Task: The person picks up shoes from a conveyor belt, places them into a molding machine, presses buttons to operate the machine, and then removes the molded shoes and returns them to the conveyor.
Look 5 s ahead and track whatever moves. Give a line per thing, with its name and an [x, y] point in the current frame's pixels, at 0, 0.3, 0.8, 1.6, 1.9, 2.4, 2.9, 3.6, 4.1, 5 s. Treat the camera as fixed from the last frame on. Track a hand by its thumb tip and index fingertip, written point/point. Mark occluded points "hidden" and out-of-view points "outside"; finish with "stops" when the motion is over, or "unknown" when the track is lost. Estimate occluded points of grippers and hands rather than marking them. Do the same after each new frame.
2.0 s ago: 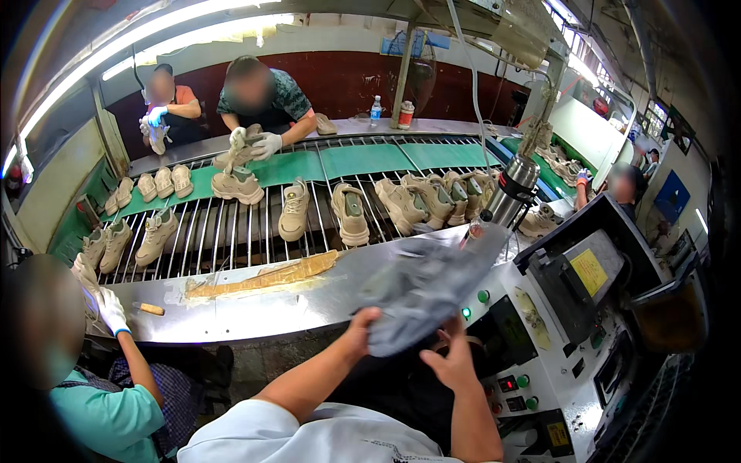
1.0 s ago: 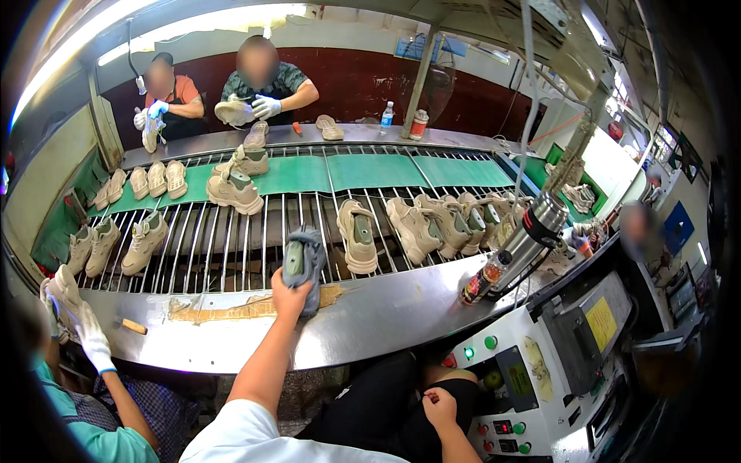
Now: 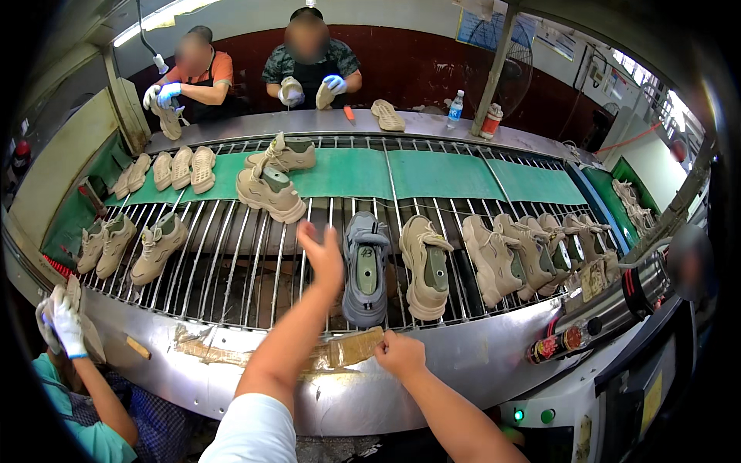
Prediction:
beige sneaker: [271, 193] [267, 187] [265, 194] [284, 229] [279, 227] [294, 349] outside hidden hidden hidden
left hand: [329, 230]/[306, 223] [289, 186]/[253, 194] [276, 184]/[249, 191] [279, 230]/[265, 220] [281, 226]/[266, 213] [250, 375]/[260, 362] outside [465, 436]/[470, 436] [460, 434]/[462, 434] [459, 436]/[462, 435]
right hand: [379, 345]/[387, 345] [377, 347]/[384, 350] [375, 348]/[383, 351] [381, 391]/[387, 391] [379, 393]/[386, 394] [369, 397]/[371, 378] outside unknown

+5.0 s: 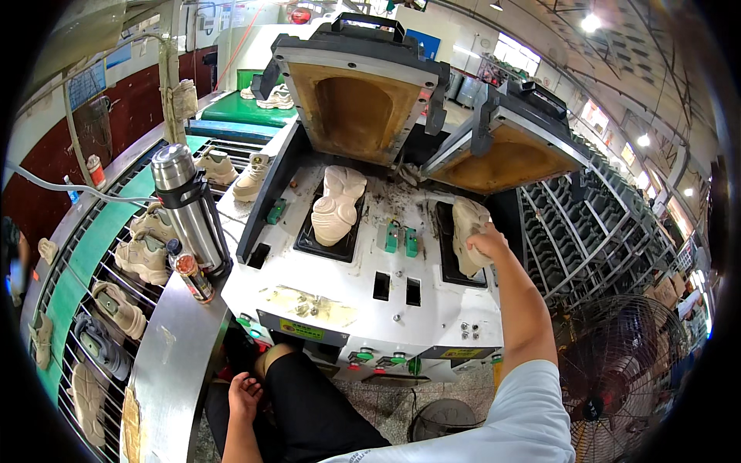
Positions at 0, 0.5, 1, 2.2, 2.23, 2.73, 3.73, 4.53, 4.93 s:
beige sneaker: [470, 235] [469, 235] [472, 237] [478, 250] stops
beige sneaker: [337, 205] [337, 205] [337, 205] [337, 205] [337, 205] [350, 202] [113, 427] [112, 418] [103, 388]
left hand: [239, 377]/[245, 374] [244, 376]/[249, 375] [243, 378]/[249, 377] [178, 381]/[178, 386] [163, 385]/[163, 389] [160, 422]/[164, 429] unknown
right hand: [474, 248]/[490, 228] [465, 255]/[481, 235] [465, 251]/[488, 229] [356, 369]/[360, 361] [347, 357]/[352, 350] [332, 202]/[368, 193] outside/[154, 437] [320, 422]/[320, 418] [278, 418]/[278, 418]

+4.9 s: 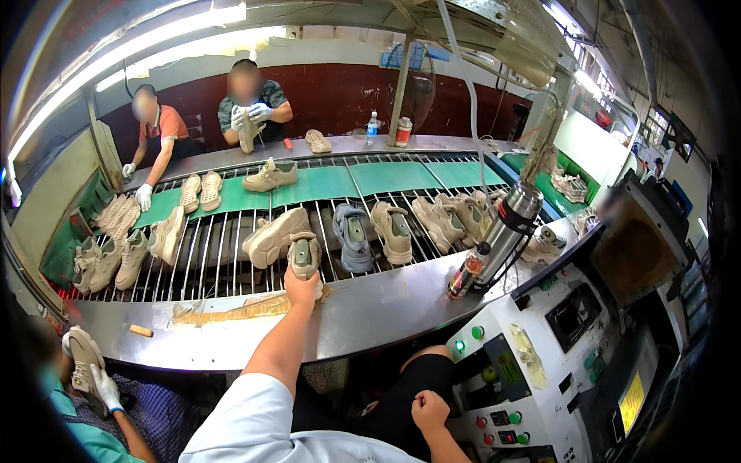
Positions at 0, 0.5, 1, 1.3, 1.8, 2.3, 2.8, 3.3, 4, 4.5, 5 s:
beige sneaker: [303, 260] [307, 238] [319, 242] stops
beige sneaker: [273, 236] [273, 236] [274, 227] [275, 218] [259, 316] [495, 339] [596, 319] [587, 314] stops
left hand: [316, 272]/[294, 264] [309, 269]/[292, 254] [285, 250]/[285, 237] [275, 245]/[276, 223] [226, 340]/[245, 320] [426, 378]/[432, 380] [338, 343]/[340, 348] [335, 359]/[337, 361] [443, 331]/[447, 337] [459, 332]/[464, 336] [407, 348]/[417, 348]
right hand: [419, 400]/[419, 400] [419, 393]/[418, 394] [414, 388]/[414, 389] [419, 391]/[418, 391] [414, 390]/[413, 392] [515, 362]/[503, 330] [604, 317]/[620, 317] [588, 308]/[608, 309] [595, 403]/[609, 396] [617, 395]/[626, 402] [611, 421]/[625, 429]

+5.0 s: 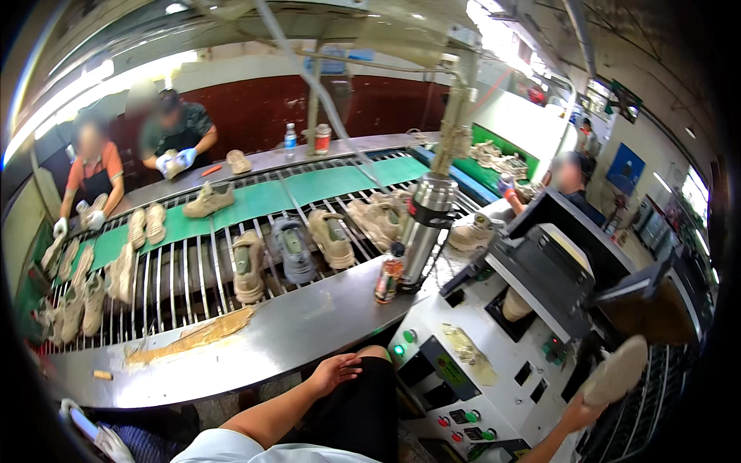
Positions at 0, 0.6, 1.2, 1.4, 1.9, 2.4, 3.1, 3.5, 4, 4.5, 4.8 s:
beige sneaker: [614, 373] [404, 355] [200, 357] [207, 353] [209, 288] [222, 278] stops
beige sneaker: [122, 273] [122, 273] [122, 273] [122, 273] [122, 273] [122, 273] [136, 264] [143, 268] [245, 351] [502, 421] [607, 381]
left hand: [344, 357]/[356, 355] [317, 410]/[333, 362] [195, 382]/[179, 367] [222, 385]/[194, 369] [216, 295]/[200, 287] [154, 294]/[143, 297] [141, 270]/[127, 266] [132, 280]/[130, 272] [207, 371]/[223, 362] [369, 418]/[378, 415] [295, 349]/[297, 347]
right hand: [589, 394]/[609, 398] [399, 391]/[405, 371] [351, 379]/[352, 375] [367, 381]/[368, 381] [364, 380]/[366, 382] [377, 382]/[377, 382] [368, 383]/[370, 381] [362, 383]/[366, 383] [295, 391]/[306, 366] [500, 446]/[515, 420] [604, 391]/[636, 378]

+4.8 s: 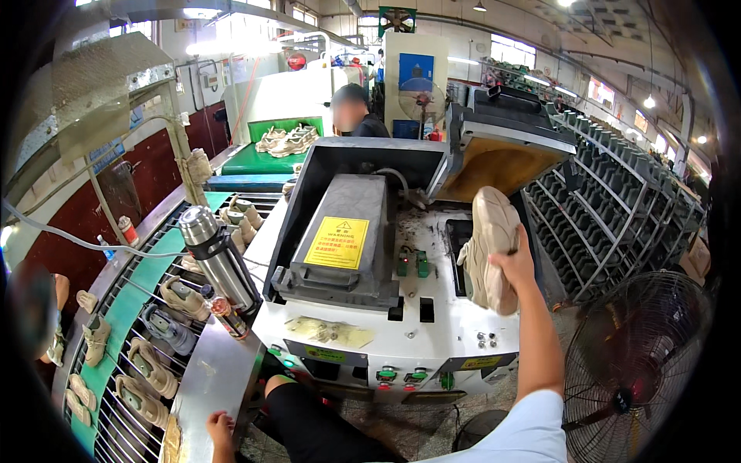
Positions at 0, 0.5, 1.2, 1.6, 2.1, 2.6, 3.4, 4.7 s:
beige sneaker: hidden hidden hidden [325, 255] [325, 255] [342, 232] [362, 242] [162, 386]
left hand: [224, 415]/[225, 412] [218, 431]/[216, 428] [396, 410]/[396, 407] [416, 393]/[424, 394] unknown
right hand: [493, 260]/[523, 225] [474, 244]/[495, 224] [516, 346]/[519, 349] [501, 378]/[496, 380] [320, 320]/[324, 320] [333, 229]/[354, 208] [365, 252]/[383, 235] [312, 368]/[311, 367]

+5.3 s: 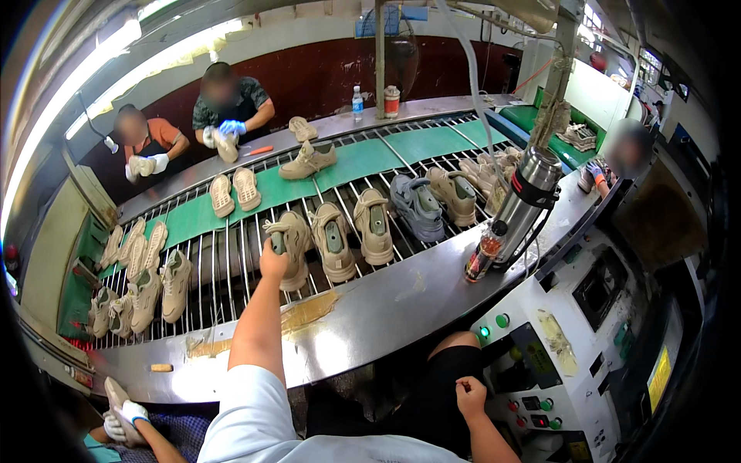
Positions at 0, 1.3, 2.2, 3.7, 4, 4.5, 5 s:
left hand: [284, 254]/[269, 236] [182, 425]/[181, 423] [170, 367]/[167, 349] [143, 382]/[142, 373] [140, 367]/[141, 358] [275, 434]/[271, 432] [260, 306]/[248, 275]
right hand: [460, 384]/[459, 383] [470, 437]/[469, 438] [466, 451]/[466, 452] [474, 418]/[474, 420] [465, 418]/[465, 421] [463, 414]/[462, 415] [459, 415]/[457, 415]

